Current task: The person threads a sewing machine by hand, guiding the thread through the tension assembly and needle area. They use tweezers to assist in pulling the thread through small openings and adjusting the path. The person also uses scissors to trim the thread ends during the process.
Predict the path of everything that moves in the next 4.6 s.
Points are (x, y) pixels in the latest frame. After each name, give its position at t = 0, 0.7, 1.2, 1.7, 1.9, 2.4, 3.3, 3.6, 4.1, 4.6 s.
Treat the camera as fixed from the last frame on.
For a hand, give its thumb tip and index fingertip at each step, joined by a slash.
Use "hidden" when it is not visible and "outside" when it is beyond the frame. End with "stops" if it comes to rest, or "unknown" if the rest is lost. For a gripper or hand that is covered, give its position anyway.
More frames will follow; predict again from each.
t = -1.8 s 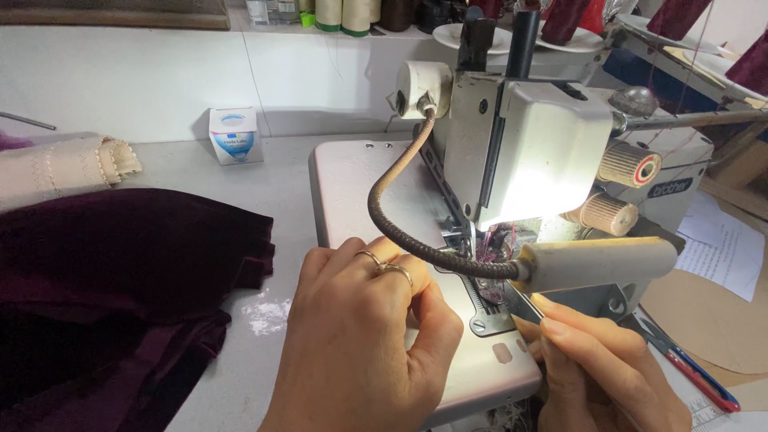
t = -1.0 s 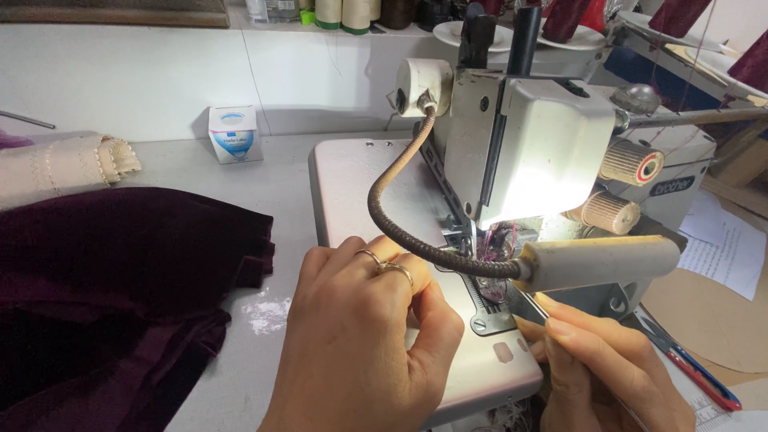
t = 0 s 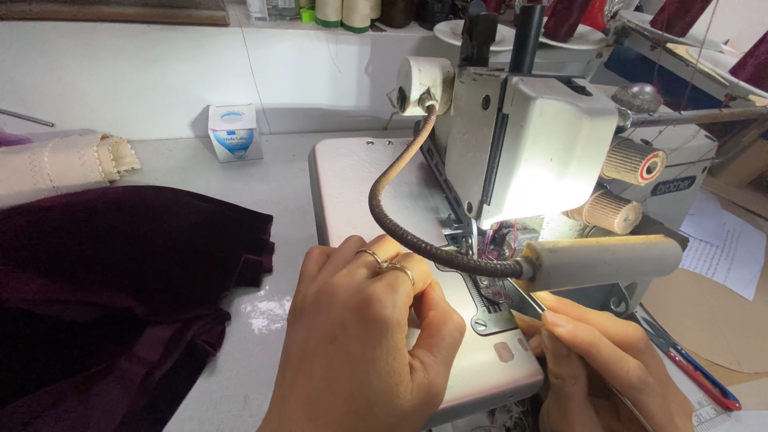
metal tweezers: (582, 352) (583, 353) (612, 369) (629, 321) (615, 312) (606, 310) (596, 301) (602, 311) (635, 395) (632, 404)
left hand: (424, 296)/(413, 319) (424, 296)/(415, 318) (427, 295)/(401, 336) (426, 297)/(401, 343) (427, 297)/(402, 343) (426, 300)/(404, 340) (427, 301)/(404, 342) (425, 302)/(405, 342) (451, 299)/(417, 327) (484, 324)/(477, 302)
right hand: (560, 324)/(547, 325) (561, 325)/(547, 331) (588, 351)/(593, 341) (630, 316)/(615, 300) (608, 298)/(581, 282) (596, 293)/(572, 279) (587, 285)/(570, 280) (595, 301)/(587, 289) (585, 364)/(605, 365) (585, 386)/(572, 362)

